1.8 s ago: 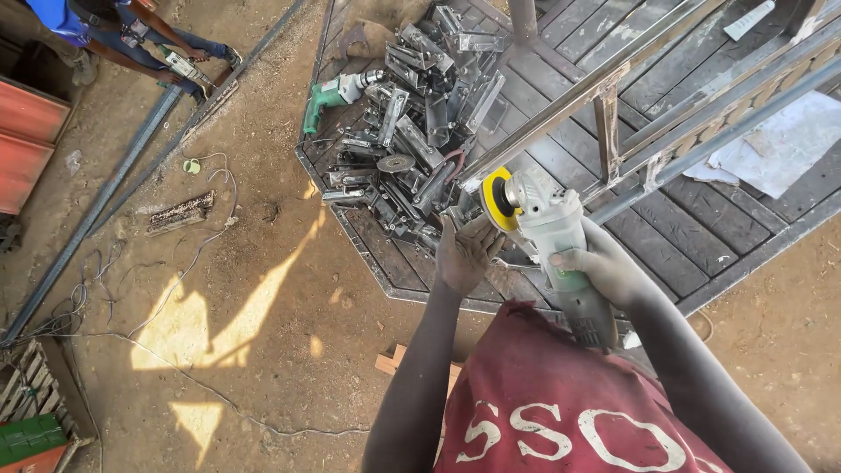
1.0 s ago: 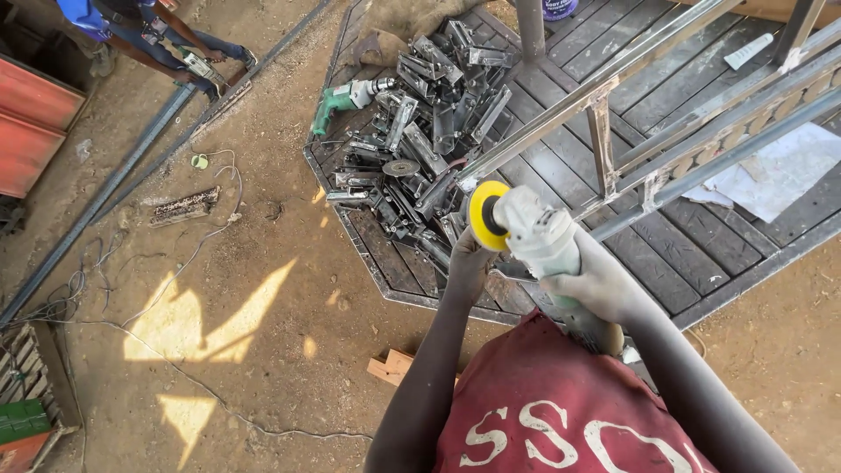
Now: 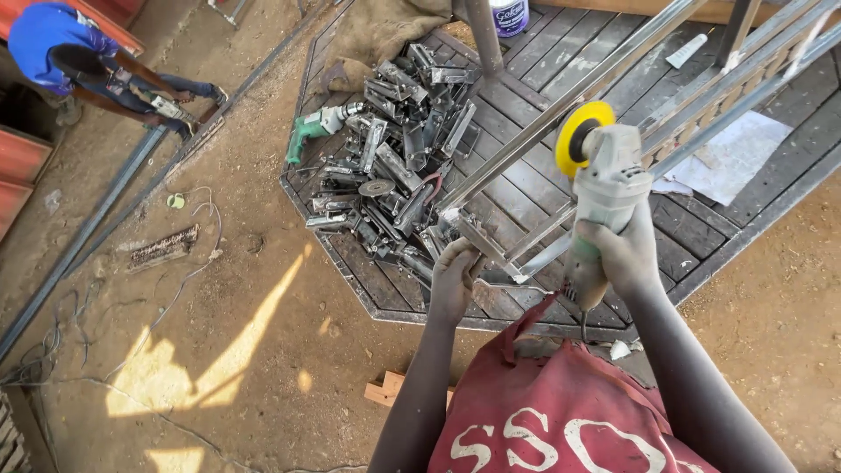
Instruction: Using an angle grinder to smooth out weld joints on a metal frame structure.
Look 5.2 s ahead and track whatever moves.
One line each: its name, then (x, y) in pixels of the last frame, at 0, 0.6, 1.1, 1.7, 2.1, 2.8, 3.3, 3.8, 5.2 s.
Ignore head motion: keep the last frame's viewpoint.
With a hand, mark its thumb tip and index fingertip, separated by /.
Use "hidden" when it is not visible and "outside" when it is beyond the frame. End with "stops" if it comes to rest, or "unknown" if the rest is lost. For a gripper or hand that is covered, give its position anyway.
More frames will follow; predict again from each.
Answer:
angle grinder with yellow disc: (605, 197) (556, 238) (563, 235) (592, 253) (612, 264) (699, 194) (706, 193) (833, 169) (742, 176)
welded metal frame with leaf ornaments: (664, 92) (704, 107) (705, 109) (700, 114) (699, 126) (749, 95) (747, 90) (804, 94) outside
left hand: (473, 252)/(473, 246) (441, 185)/(487, 196) (447, 182)/(486, 193) (494, 206)/(501, 200) (562, 208)/(539, 203) (644, 189)/(598, 196) (640, 187)/(599, 190) (694, 217)/(631, 219) (824, 57)/(758, 66)
right hand: (579, 231)/(604, 187) (535, 277)/(549, 239) (536, 282)/(552, 239) (573, 253)/(588, 248) (591, 269)/(608, 261) (674, 220)/(712, 196) (693, 231)/(735, 207) (796, 165)/(802, 163) (740, 163)/(733, 168)

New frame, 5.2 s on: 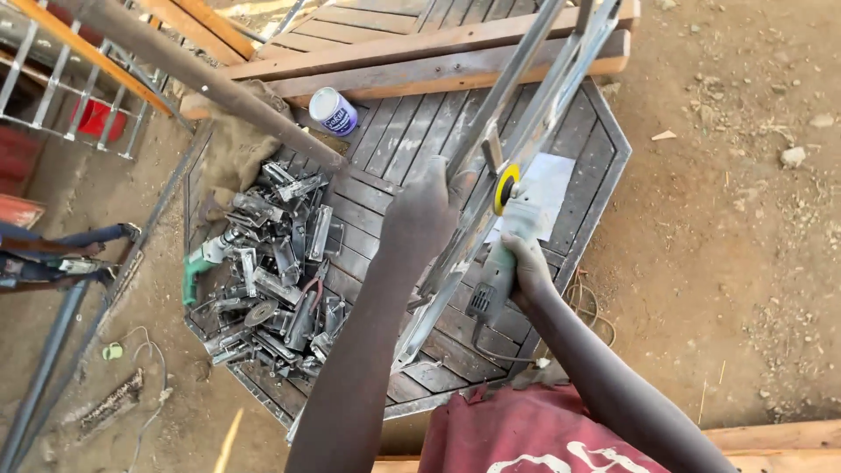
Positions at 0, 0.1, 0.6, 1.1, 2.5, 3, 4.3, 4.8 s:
angle grinder with yellow disc: (510, 243) (508, 242) (497, 241) (496, 234) (515, 220) (541, 157) (528, 197) (529, 200)
welded metal frame with leaf ornaments: (515, 147) (514, 145) (502, 145) (502, 146) (499, 148) (500, 162) (492, 155) (495, 150)
left hand: (472, 183)/(444, 191) (471, 175)/(444, 185) (450, 163)/(426, 179) (447, 162)/(424, 180) (428, 150)/(415, 172) (435, 157)/(419, 173) (408, 139)/(408, 170) (424, 145)/(405, 173)
right hand: (501, 236)/(505, 236) (499, 237)/(506, 235) (484, 241)/(494, 236) (479, 238)/(490, 235) (494, 231)/(515, 218) (534, 193)/(564, 161) (508, 211)/(517, 198) (509, 208)/(519, 203)

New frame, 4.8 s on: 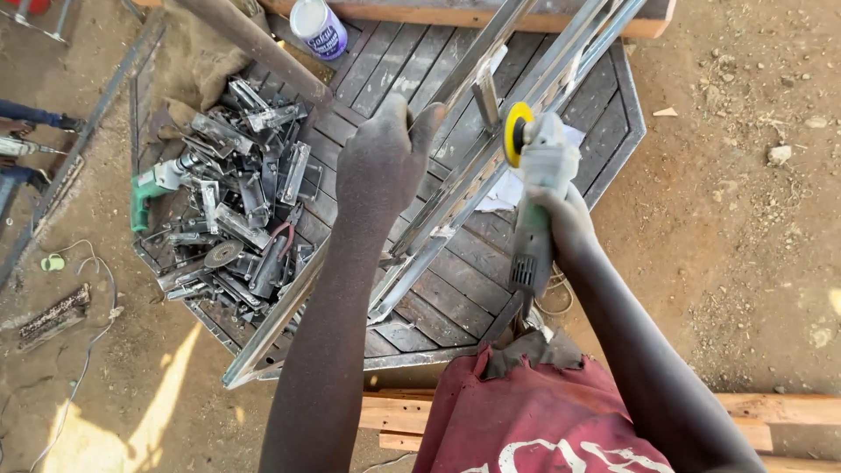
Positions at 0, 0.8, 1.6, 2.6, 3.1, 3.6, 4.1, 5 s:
angle grinder with yellow disc: (541, 191) (671, 203) (649, 157) (623, 53) (606, 21) (559, 24) (547, 26) (556, 19)
welded metal frame with leaf ornaments: (506, 118) (536, 129) (463, 113) (454, 144) (454, 144) (453, 122) stops
left hand: (440, 114)/(410, 141) (530, 148)/(481, 174) (356, 91)/(351, 117) (590, 138)/(607, 155) (580, 156)/(566, 155) (522, 193)/(529, 185) (515, 192)/(521, 185) (515, 193)/(525, 191)
right hand: (519, 198)/(528, 191) (671, 181)/(644, 186) (642, 152)/(635, 164) (631, 76)/(629, 55) (628, 39)/(619, 7) (581, 33)/(563, 9) (571, 32)/(549, 9) (586, 27)/(564, 7)

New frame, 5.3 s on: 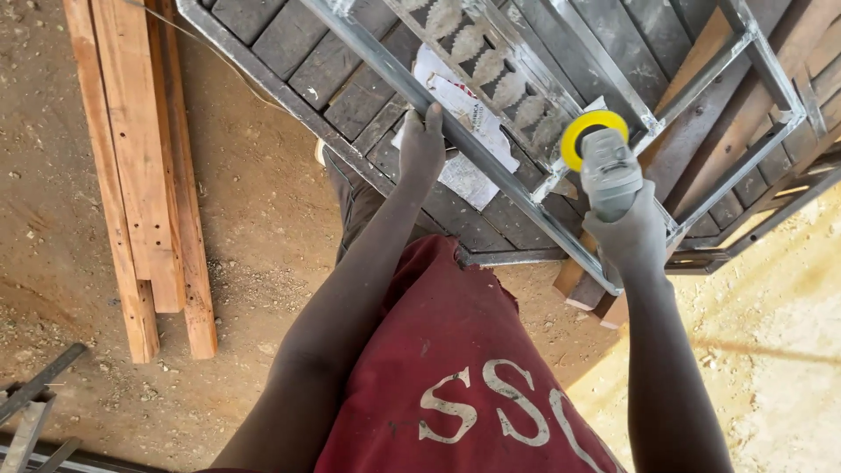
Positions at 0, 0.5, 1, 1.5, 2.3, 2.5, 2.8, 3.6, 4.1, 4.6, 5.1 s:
angle grinder with yellow disc: (611, 187) (587, 217) (594, 206) (583, 213) (546, 232) (580, 217) (589, 214) (653, 214) (632, 225) (670, 296) (694, 278)
welded metal frame with leaf ornaments: (559, 20) (562, 19) (560, 18) (558, 22) (549, 22) (552, 32) (564, 30) (561, 25) (569, 44) (554, 46) (537, 57)
left hand: (433, 103)/(434, 118) (436, 105)/(435, 121) (436, 108)/(435, 124) (435, 108)/(436, 120) (432, 111)/(437, 117) (428, 112)/(438, 118) (428, 111)/(438, 118) (440, 109)/(439, 121) (453, 116)/(443, 128) (447, 124)/(441, 131) (453, 129)/(449, 136)
right hand: (589, 224)/(625, 201) (576, 248)/(609, 222) (572, 243)/(606, 216) (563, 247)/(598, 220) (550, 266)/(569, 231) (564, 253)/(594, 226) (574, 252)/(598, 221) (624, 229)/(662, 221) (606, 229)/(646, 227) (646, 284)/(685, 297) (665, 280)/(700, 285)

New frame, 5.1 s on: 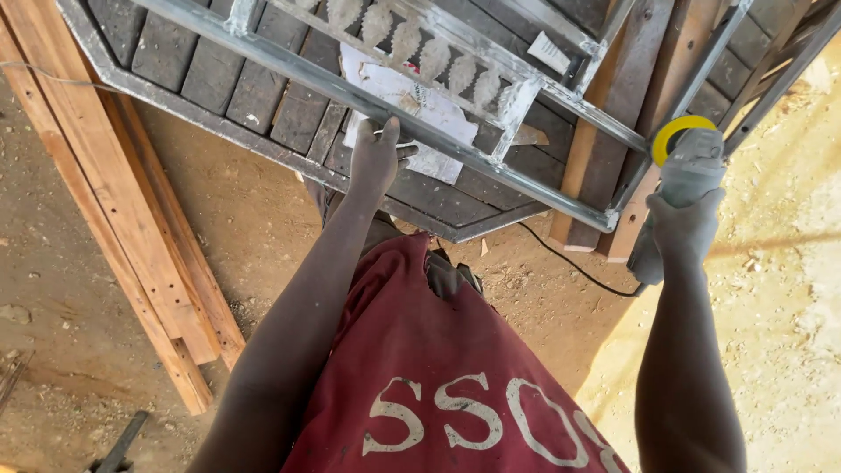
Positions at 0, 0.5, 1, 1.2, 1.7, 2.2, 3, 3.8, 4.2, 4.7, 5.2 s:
angle grinder with yellow disc: (681, 191) (652, 245) (660, 246) (662, 242) (665, 246) (661, 254) (662, 248) (428, 165) (278, 70) outside (279, 11)
welded metal frame with leaf ornaments: (447, 20) (436, 27) (432, 26) (427, 22) (428, 11) (433, 5) (441, 13) outside outside outside outside
left hand: (392, 117)/(393, 125) (397, 115)/(391, 122) (399, 115)/(398, 122) (401, 117)/(399, 123) (403, 116)/(398, 123) (406, 117)/(401, 122) (402, 121)/(402, 126) (429, 228)/(424, 241) (281, 139)/(336, 177) (113, 1)/(129, 27) outside
right hand: (652, 202)/(689, 196) (635, 268)/(664, 242) (646, 268)/(665, 241) (648, 268)/(672, 235) (651, 272)/(665, 243) (646, 277)/(665, 250) (641, 270)/(671, 256) (403, 194)/(452, 167) (265, 107)/(314, 74) (215, 15)/outside (237, 40)/(312, 30)

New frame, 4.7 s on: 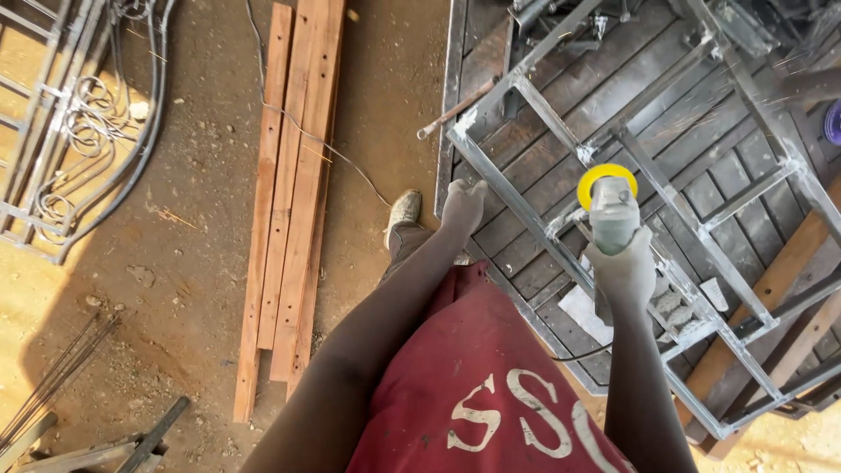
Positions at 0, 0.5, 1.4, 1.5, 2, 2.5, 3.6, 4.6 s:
angle grinder with yellow disc: (614, 226) (658, 287) (663, 255) (664, 248) (672, 249) (657, 242) (656, 260) (646, 269)
welded metal frame with leaf ornaments: (683, 210) (678, 212) (688, 234) (689, 234) (701, 230) (706, 229) (715, 233) (715, 233)
left hand: (486, 183)/(463, 183) (508, 165)/(490, 167) (516, 189)/(502, 191) (515, 188)/(503, 191) (505, 178)/(498, 186) (513, 179)/(502, 188) (503, 186)/(498, 193) (490, 202)/(488, 207)
right hand: (592, 252)/(624, 242) (633, 296)/(661, 295) (637, 268)/(669, 269) (639, 260)/(669, 261) (646, 264)/(676, 264) (638, 259)/(669, 256) (635, 286)/(664, 279) (633, 296)/(661, 284)

